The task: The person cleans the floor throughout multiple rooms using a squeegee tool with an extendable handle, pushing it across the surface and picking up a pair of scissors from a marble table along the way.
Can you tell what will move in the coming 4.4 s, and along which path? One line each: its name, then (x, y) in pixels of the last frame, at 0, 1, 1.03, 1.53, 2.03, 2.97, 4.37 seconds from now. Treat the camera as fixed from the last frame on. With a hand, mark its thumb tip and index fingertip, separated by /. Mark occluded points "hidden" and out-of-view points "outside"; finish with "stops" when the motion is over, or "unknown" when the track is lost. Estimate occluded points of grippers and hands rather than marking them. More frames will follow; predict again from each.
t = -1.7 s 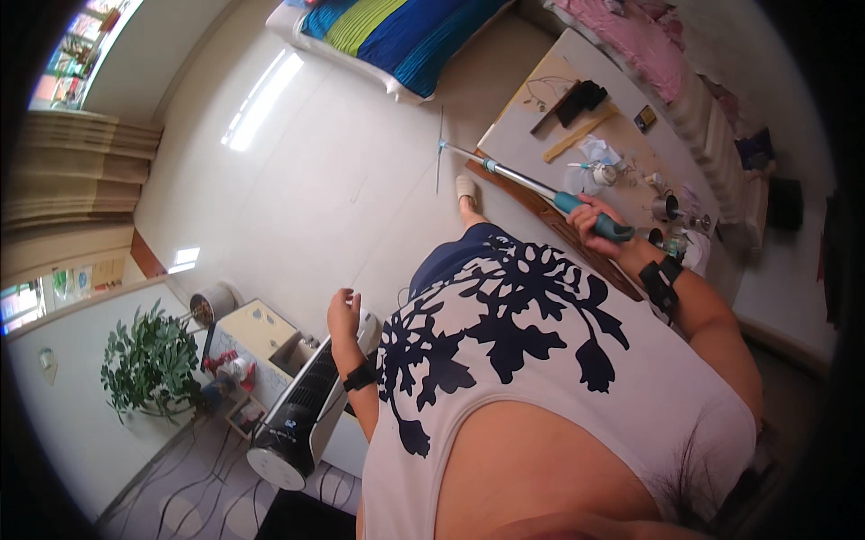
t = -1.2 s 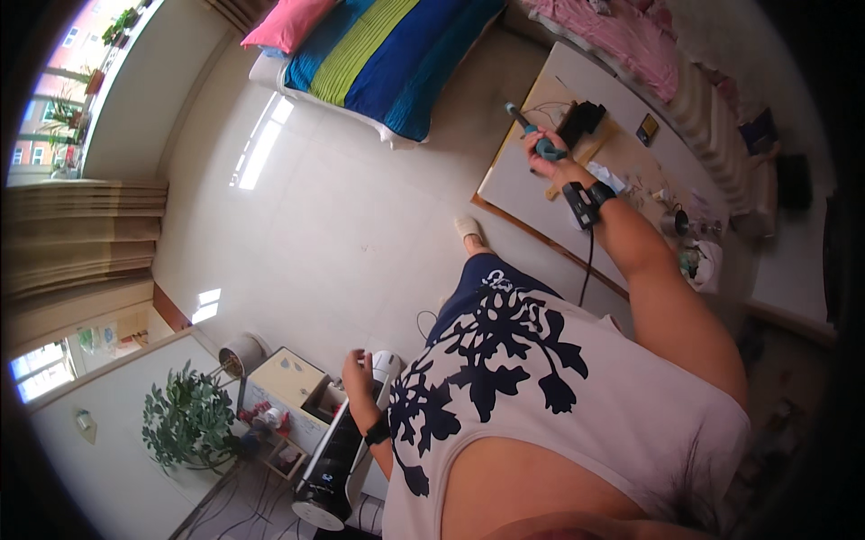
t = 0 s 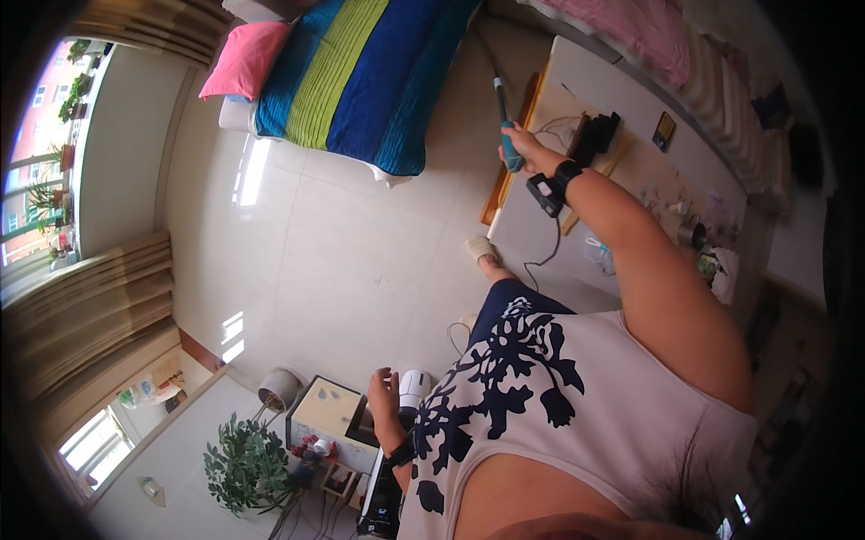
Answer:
floor squeegee with teal and silver handle: (499, 84) (478, 123) (476, 119) (519, 178) (499, 138) (454, 218) (441, 247)
left hand: (395, 376)/(388, 372) (384, 358)/(377, 355) (384, 358)/(377, 355) (387, 358)/(380, 355) (382, 358)/(376, 355) (375, 350)/(368, 346) (382, 375)/(375, 371)
right hand: (503, 130)/(502, 130) (525, 171)/(522, 156) (521, 166)/(519, 151) (597, 206)/(587, 197) (535, 175)/(534, 171) (523, 260)/(532, 278) (534, 277)/(523, 260)

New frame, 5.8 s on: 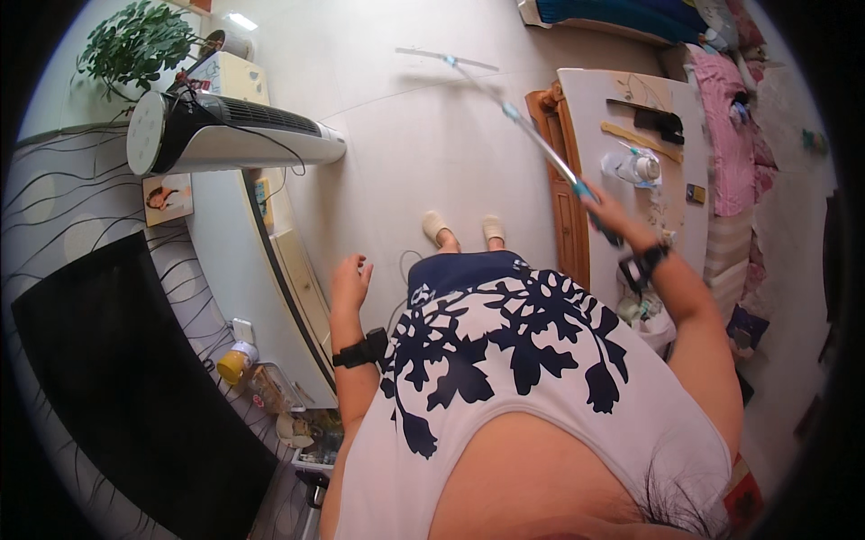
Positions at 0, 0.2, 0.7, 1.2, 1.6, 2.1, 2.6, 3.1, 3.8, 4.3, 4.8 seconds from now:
floor squeegee with teal and silver handle: (511, 111) (483, 56) (474, 167) (459, 144) (429, 100) (477, 199) (378, 129) (444, 217) (383, 163) (465, 197) (395, 190)
left hand: (371, 267)/(363, 260) (383, 294)/(374, 288) (391, 284)/(383, 279) (397, 292)/(389, 289) (417, 307)/(409, 304) (430, 314)/(423, 312) (442, 323)/(434, 323) (437, 317)/(429, 317) (455, 322)/(448, 323) (440, 318)/(433, 318) unknown
right hand: (583, 201)/(581, 181) (523, 112)/(524, 97) (555, 232)/(548, 209) (549, 197)/(543, 179) (492, 147)/(487, 131) (584, 212)/(570, 195) (437, 141)/(432, 135) (548, 194)/(533, 183) (462, 163)/(452, 149) (575, 176)/(556, 165) (483, 177)/(472, 165)

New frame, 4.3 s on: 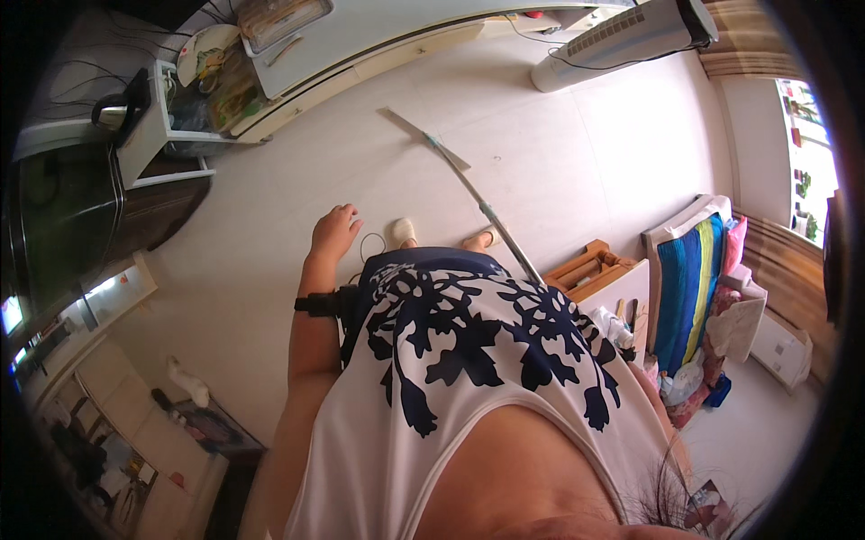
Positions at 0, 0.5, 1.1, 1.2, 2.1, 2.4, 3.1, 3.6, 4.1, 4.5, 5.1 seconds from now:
floor squeegee with teal and silver handle: (485, 208) (487, 135) (461, 209) (478, 198) (489, 212) (467, 219) (581, 218) (429, 285) (480, 250) (517, 207) (507, 192)
right hand: (549, 305)/(550, 284) (530, 221)/(530, 207) (543, 302)/(539, 284) (550, 300)/(548, 281) (512, 317)/(519, 296) (510, 332)/(513, 312) (558, 276)/(562, 271) (416, 383)/(426, 369) (442, 337)/(449, 324) (452, 201)/(448, 197) (468, 173)/(459, 177)

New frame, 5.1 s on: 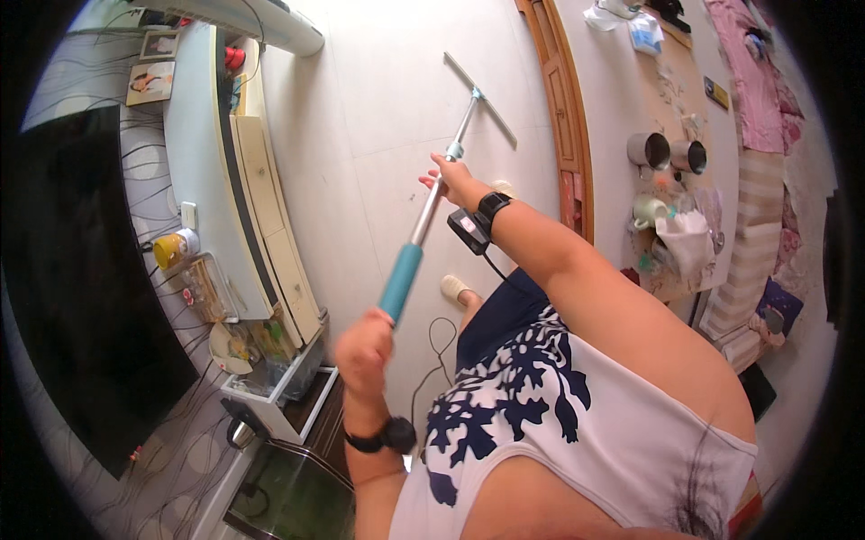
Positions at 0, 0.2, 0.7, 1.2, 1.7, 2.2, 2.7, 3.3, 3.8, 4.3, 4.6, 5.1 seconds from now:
floor squeegee with teal and silver handle: (454, 151) (462, 126) (438, 113) (423, 111) (395, 178) (460, 76) (420, 243) (360, 161) (416, 289) (343, 256) (419, 323) (359, 294)
left hand: (363, 346)/(372, 359) (350, 344)/(367, 353) (354, 323)/(369, 356) (370, 367)/(366, 381) (354, 443)/(379, 459) (404, 227)/(396, 254) (433, 460)/(453, 469) (340, 362)/(379, 365) (496, 474)/(511, 480) (407, 425)/(434, 420) (507, 483)/(535, 477) (453, 437)/(480, 431)
right hand: (432, 158)/(435, 166) (450, 143)/(454, 148) (424, 150)/(435, 146) (414, 150)/(422, 151) (388, 220)/(403, 203) (453, 106)/(459, 107) (420, 269)/(437, 249) (386, 151)/(402, 143) (443, 298)/(441, 264) (386, 238)/(384, 233) (452, 317)/(442, 287) (395, 272)/(383, 253)

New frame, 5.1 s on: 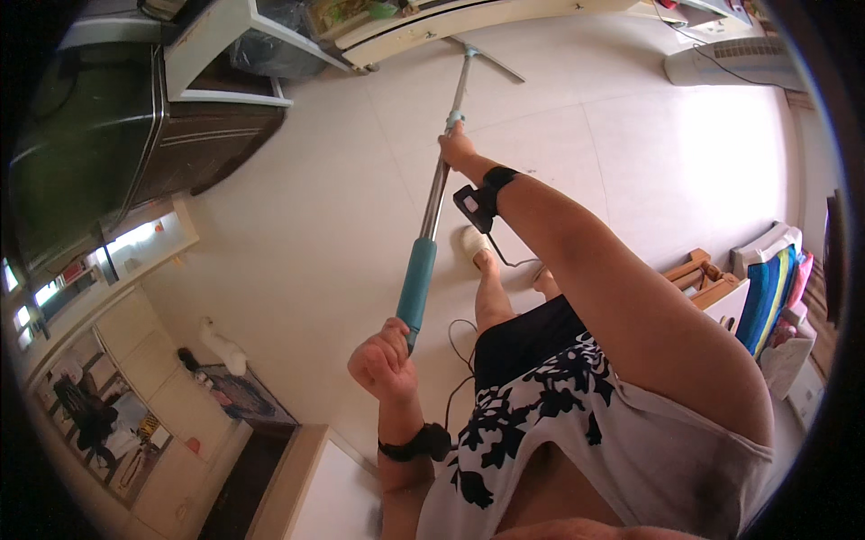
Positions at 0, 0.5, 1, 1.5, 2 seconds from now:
floor squeegee with teal and silver handle: (454, 120) (418, 261) (541, 213) (543, 227) (575, 234)
left hand: (364, 356)/(384, 378) (351, 497)/(386, 508) (389, 359)/(385, 376) (413, 336)/(386, 350) (478, 300)/(441, 309)
right hand: (436, 146)/(453, 127) (405, 290)/(426, 260) (513, 219)/(526, 217) (503, 224)/(503, 234) (532, 223)/(544, 230)

